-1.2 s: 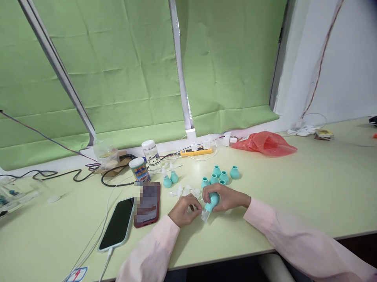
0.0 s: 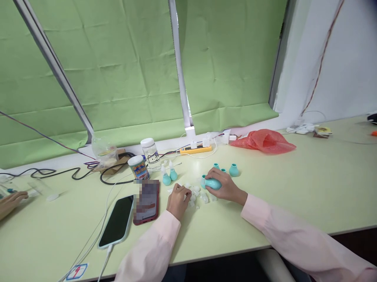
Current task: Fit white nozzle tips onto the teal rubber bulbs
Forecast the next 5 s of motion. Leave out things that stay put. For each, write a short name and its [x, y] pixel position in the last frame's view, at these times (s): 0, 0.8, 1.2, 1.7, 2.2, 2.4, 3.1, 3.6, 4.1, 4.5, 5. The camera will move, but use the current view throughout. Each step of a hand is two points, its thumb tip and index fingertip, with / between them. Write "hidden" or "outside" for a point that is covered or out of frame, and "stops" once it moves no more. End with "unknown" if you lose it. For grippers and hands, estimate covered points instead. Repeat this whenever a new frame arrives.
teal rubber bulb: [213, 184] [206, 201] [204, 204] [204, 204] [236, 154] [240, 149] hidden hidden [237, 165] stops
teal rubber bulb: [167, 179] [167, 179] [167, 179] [167, 179] [167, 179] [167, 179] [167, 179] hidden hidden hidden [190, 206]
teal rubber bulb: [173, 175] [173, 175] [173, 175] [173, 175] [173, 175] [173, 175] [173, 175] [181, 171] [188, 168] [207, 200] [206, 195]
clear plastic nozzle collar: [201, 183] [193, 199] [192, 201] [194, 203] hidden hidden hidden hidden hidden hidden hidden
clear plastic nozzle collar: [171, 167] [171, 167] [171, 167] [171, 167] [171, 167] [171, 167] [171, 167] hidden hidden hidden [200, 189]
left hand: [190, 193]/[193, 194] [198, 195]/[194, 206] [199, 195]/[193, 208] [194, 189]/[189, 205] [199, 197]/[195, 195] [197, 199]/[197, 193] [199, 202]/[200, 188] [178, 159]/[171, 153] [187, 158]/[184, 163] [202, 176]/[200, 187] [198, 171]/[197, 187]
right hand: [209, 186]/[206, 181] [200, 207]/[197, 198] [198, 209]/[196, 204] [198, 209]/[195, 204] [231, 154]/[229, 150] [236, 150]/[236, 145] [236, 157]/[232, 158] [233, 154]/[232, 151] [215, 177]/[216, 165] [201, 199]/[200, 197] [201, 196]/[200, 195]

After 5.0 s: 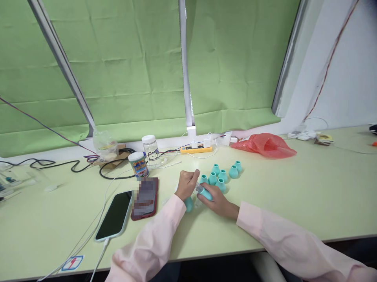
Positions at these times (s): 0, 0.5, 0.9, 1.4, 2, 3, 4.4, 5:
teal rubber bulb: [188, 204] [191, 201] [193, 204] [197, 194] [198, 193] [200, 186] [203, 185] [201, 191]
teal rubber bulb: [206, 194] [202, 194] [203, 195] [208, 191] [208, 190] [210, 188] stops
clear plastic nozzle collar: hidden [187, 188] [190, 190] [196, 180] [195, 181] [201, 173] [201, 172] [198, 176]
clear plastic nozzle collar: [199, 188] [199, 184] [201, 187] [207, 180] [206, 182] [209, 178] [211, 177] [208, 180]
white nozzle tip: hidden [181, 177] [188, 181] hidden hidden hidden hidden hidden
left hand: [199, 170]/[196, 186] [177, 165]/[183, 177] [183, 168]/[189, 183] [184, 163]/[188, 171] [192, 168]/[194, 174] [199, 172]/[200, 176] [197, 169]/[199, 172] [192, 182]/[192, 183]
right hand: [200, 195]/[199, 194] [190, 204]/[193, 190] [191, 202]/[193, 198] [197, 188]/[199, 187] [197, 190]/[198, 186] [202, 184]/[200, 180] [204, 180]/[203, 181] [200, 190]/[204, 189]

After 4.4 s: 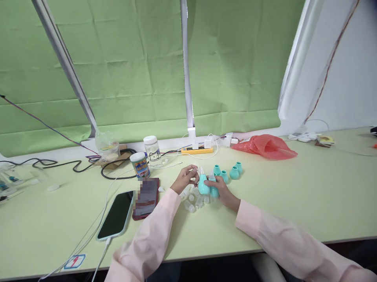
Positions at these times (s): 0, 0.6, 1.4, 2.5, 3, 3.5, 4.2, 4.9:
teal rubber bulb: [204, 186] [202, 191] [199, 193] [199, 193] [199, 191] [195, 196] [202, 182] [189, 169]
teal rubber bulb: [213, 189] [212, 191] [208, 190] [209, 191] [209, 188] [206, 195] [211, 186] [216, 181]
clear plastic nozzle collar: [201, 172] [199, 177] [195, 180] hidden hidden [186, 175] [192, 174] hidden
clear plastic nozzle collar: [211, 178] [209, 181] [205, 181] [206, 181] [207, 180] [202, 189] [209, 179] [217, 173]
left hand: [198, 169]/[200, 172] [193, 182]/[193, 184] [197, 171]/[195, 183] [198, 169]/[194, 182] [201, 173]/[197, 181] [187, 165]/[184, 175] [200, 172]/[199, 175] [189, 167]/[188, 169]
right hand: [205, 181]/[204, 181] [201, 190]/[205, 189] [197, 197]/[203, 192] [197, 192]/[203, 191] [197, 194]/[204, 191] [195, 203]/[198, 197] [200, 185]/[201, 181] [208, 175]/[206, 172]

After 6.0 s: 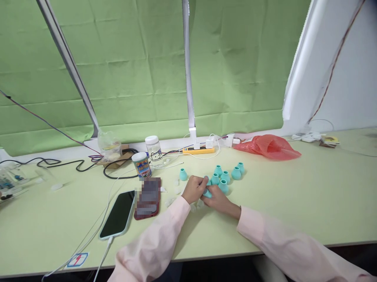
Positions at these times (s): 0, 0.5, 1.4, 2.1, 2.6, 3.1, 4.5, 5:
teal rubber bulb: [207, 193] [210, 195] [232, 174] [236, 181] stops
clear plastic nozzle collar: [200, 178] [191, 174] hidden hidden hidden hidden hidden hidden
white nozzle tip: hidden hidden hidden hidden [192, 178] [184, 177] [192, 181] [194, 184]
left hand: [209, 178]/[200, 190] [190, 161]/[191, 175] [199, 185]/[199, 181] [197, 187]/[200, 182] [193, 177]/[194, 175] [187, 177]/[186, 174] [194, 185]/[194, 176] [193, 186]/[195, 180]
right hand: [202, 196]/[205, 200] [203, 194]/[207, 199] [228, 174]/[229, 174] [231, 178]/[235, 178] [228, 171]/[229, 168] [196, 193]/[192, 195] [198, 184]/[195, 183] [199, 182]/[196, 182]

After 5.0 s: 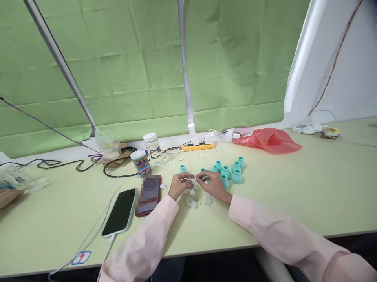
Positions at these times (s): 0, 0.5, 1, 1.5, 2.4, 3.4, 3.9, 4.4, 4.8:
white nozzle tip: [194, 180] [195, 180] [198, 180] [198, 181] [197, 181] [200, 182] [198, 187] stops
left hand: [192, 182]/[195, 177] [194, 179]/[193, 177] [196, 180]/[199, 178] [196, 180]/[196, 182] [192, 183]/[194, 185] [182, 175]/[186, 171] [185, 186]/[188, 182] [180, 194]/[183, 194] [178, 194]/[183, 194]
right hand: [198, 179]/[196, 179] [195, 184]/[194, 179] [197, 182]/[196, 179] [197, 182]/[196, 180] [196, 183]/[197, 180] [197, 184]/[196, 182] [198, 190]/[195, 189] [196, 188]/[194, 185] [197, 188]/[193, 185]

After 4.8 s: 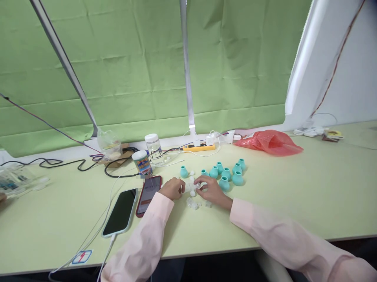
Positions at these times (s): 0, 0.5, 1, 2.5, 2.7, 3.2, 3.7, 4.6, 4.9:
teal rubber bulb: [214, 173] [214, 173] [214, 173] [214, 173] [214, 173] [212, 175] [212, 174] [208, 167] [208, 167]
white nozzle tip: [197, 186] [193, 187] [195, 185] [194, 182] [194, 182] [189, 175] stops
left hand: [179, 195]/[184, 195] [188, 184]/[189, 184] [191, 181]/[191, 181] [197, 186]/[196, 179] [197, 186]/[196, 181] [190, 178]/[190, 170] stops
right hand: [198, 189]/[194, 186] [197, 191]/[193, 186] [196, 189]/[194, 184] [196, 185]/[197, 180] [196, 185]/[196, 181] [208, 175]/[206, 170] [209, 176]/[207, 163] [211, 169]/[210, 158] [210, 171]/[213, 157]

